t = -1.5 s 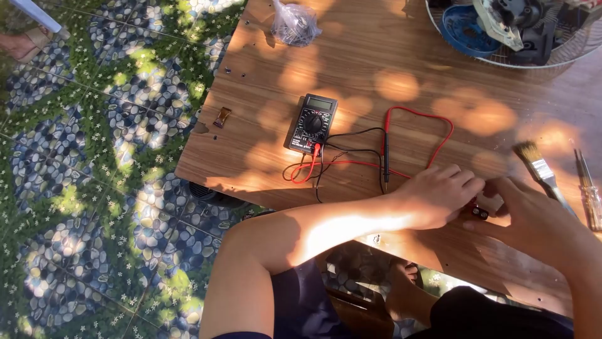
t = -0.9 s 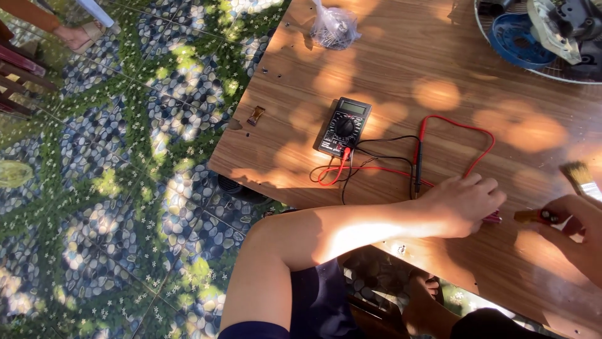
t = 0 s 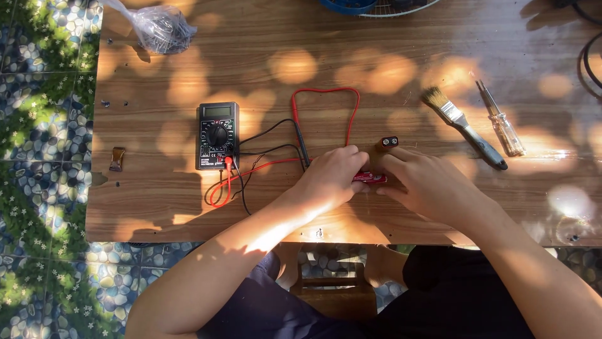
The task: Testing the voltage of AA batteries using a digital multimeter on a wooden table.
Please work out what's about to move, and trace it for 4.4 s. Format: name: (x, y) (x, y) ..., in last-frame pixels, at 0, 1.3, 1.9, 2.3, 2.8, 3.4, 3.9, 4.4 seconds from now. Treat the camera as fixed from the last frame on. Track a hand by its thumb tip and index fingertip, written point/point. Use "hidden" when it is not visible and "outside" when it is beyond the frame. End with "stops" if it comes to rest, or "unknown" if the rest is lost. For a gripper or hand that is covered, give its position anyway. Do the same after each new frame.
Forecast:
red AA battery: (365, 176) (385, 133) (392, 135) (390, 136) (391, 139) (389, 136) (394, 136) (393, 133)
red AA battery: (377, 179) (405, 132) (405, 134) (403, 133) (405, 138) (401, 134) (405, 135) (407, 132)
left hand: (364, 189)/(353, 175) (387, 141)/(392, 125) (390, 147)/(393, 129) (386, 147)/(389, 134) (393, 147)/(391, 137) (393, 145)/(390, 141) (393, 145)/(381, 144) (388, 145)/(383, 147)
right hand: (379, 190)/(381, 173) (404, 144)/(401, 132) (403, 147)/(401, 138) (401, 145)/(405, 137) (410, 142)/(417, 152) (402, 138)/(398, 124) (404, 140)/(390, 127) (396, 143)/(394, 130)

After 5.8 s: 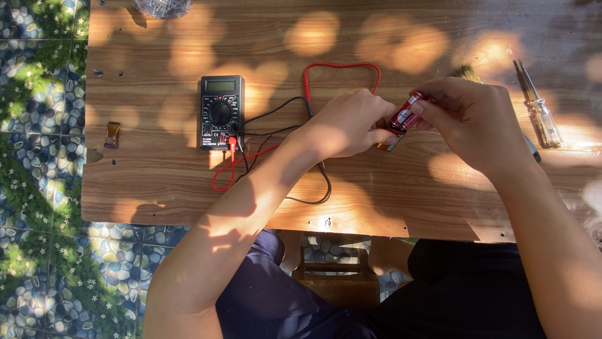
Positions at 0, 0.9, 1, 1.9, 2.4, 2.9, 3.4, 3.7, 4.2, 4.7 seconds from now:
red AA battery: (403, 113) (389, 138) (390, 138) (408, 132) (396, 140) (388, 139) (392, 141) (387, 145) stops
red AA battery: (412, 117) (406, 137) (407, 137) (422, 130) (414, 141) (408, 139) (406, 147) (399, 148) (407, 146) (403, 149)
left hand: (391, 139)/(380, 137) (398, 165)/(383, 144) (395, 166)/(390, 144) (395, 155)/(391, 149) (393, 153)/(386, 142) (391, 153)/(397, 145) (391, 152)/(396, 141) (387, 156)/(392, 149) (389, 158)/(389, 149) (385, 153)/(361, 156)
right hand: (417, 107)/(414, 100) (399, 143)/(389, 133) (399, 146)/(389, 134) (391, 143)/(383, 125) (402, 153)/(392, 130) (402, 151)/(408, 117) (396, 156)/(406, 133) (389, 157)/(396, 138) (404, 152)/(403, 135) (395, 154)/(388, 137)

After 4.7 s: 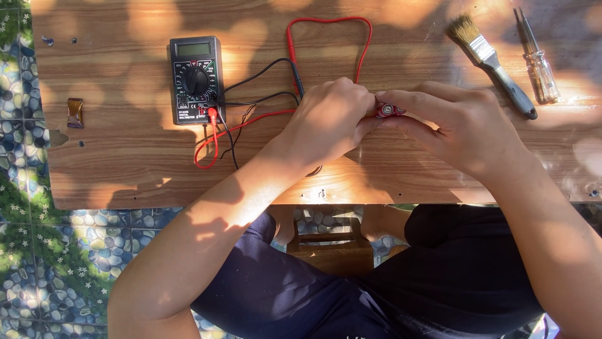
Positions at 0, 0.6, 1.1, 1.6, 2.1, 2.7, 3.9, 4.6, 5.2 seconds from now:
left hand: (379, 117)/(353, 122) (384, 121)/(374, 109) (381, 115)/(379, 107) (378, 117)/(375, 108) (386, 124)/(380, 112) (383, 118)/(391, 112) (380, 118)/(380, 112) (379, 117)/(385, 110) (378, 117)/(394, 107)
right hand: (391, 117)/(383, 98) (390, 112)/(385, 97) (392, 108)/(387, 93) (393, 112)/(386, 96) (394, 120)/(402, 89) (398, 108)/(396, 103) (397, 112)/(392, 96) (396, 110)/(396, 89) (398, 110)/(401, 98)

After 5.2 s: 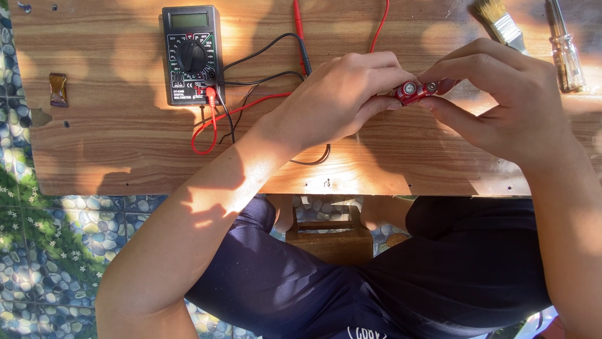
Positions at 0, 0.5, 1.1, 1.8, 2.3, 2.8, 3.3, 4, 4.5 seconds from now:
red AA battery: (407, 91) (408, 90) (380, 94) (391, 67) (408, 87) (409, 88) (406, 89) (406, 89) (381, 89)
red AA battery: (430, 89) (428, 87) (426, 98) (448, 84) (421, 90) (420, 95) (415, 99) (417, 96) (424, 104)
left hand: (397, 102)/(415, 90) (398, 101)/(413, 93) (381, 106)/(380, 88) (393, 78)/(388, 68) (400, 102)/(404, 78) (403, 101)/(411, 80) (402, 106)/(407, 83) (403, 105)/(409, 82) (377, 104)/(380, 87)
right hand: (419, 94)/(424, 80) (416, 93)/(422, 79) (425, 107)/(436, 90) (432, 94)/(434, 75) (410, 107)/(420, 80) (405, 106)/(422, 85) (402, 110)/(420, 86) (407, 107)/(420, 85) (424, 117)/(425, 103)

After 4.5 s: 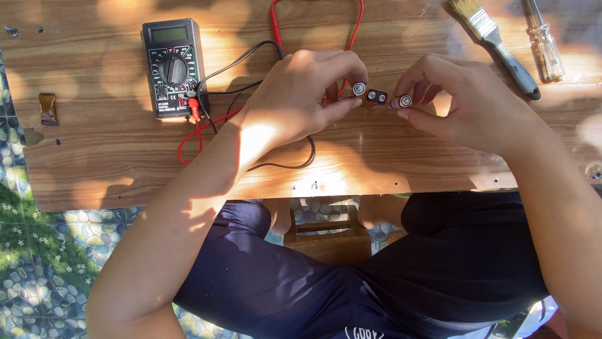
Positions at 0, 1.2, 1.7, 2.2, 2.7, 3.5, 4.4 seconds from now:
9V battery: (376, 97) (391, 56) (391, 47) stops
red AA battery: (357, 89) (374, 58) (372, 55) (377, 62) (387, 63) stops
red AA battery: (403, 102) (410, 57) (412, 57) (409, 67) (402, 65) stops
left hand: (355, 104)/(356, 87) (380, 68)/(392, 49) (375, 67)/(387, 32) (385, 77)/(373, 55) (374, 79)/(378, 62) (379, 80)/(377, 47) (377, 81)/(385, 45)
right hand: (404, 114)/(403, 100) (398, 70)/(404, 44) (404, 69)/(409, 42) (395, 80)/(407, 61) (397, 78)/(405, 58) stops

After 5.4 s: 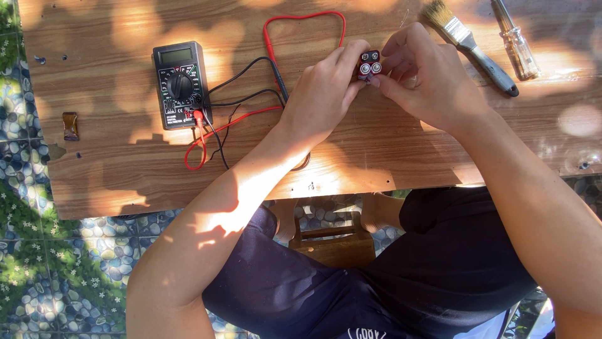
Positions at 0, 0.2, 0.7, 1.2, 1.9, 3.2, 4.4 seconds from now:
clear-handled screwdriver: (515, 40) (515, 40) (515, 40) (515, 40) (510, 25) (362, 50) (342, 88)
left hand: (360, 87)/(367, 57) (361, 86)/(364, 57) (363, 90)/(361, 56) (266, 24)/outside (292, 26)/outside (306, 33)/(312, 4) (326, 48)/(318, 49)
right hand: (375, 82)/(388, 58) (375, 82)/(387, 59) (376, 89)/(389, 58) outside (512, 41)/(527, 44) (366, 67)/(375, 59) (374, 56)/(384, 55)

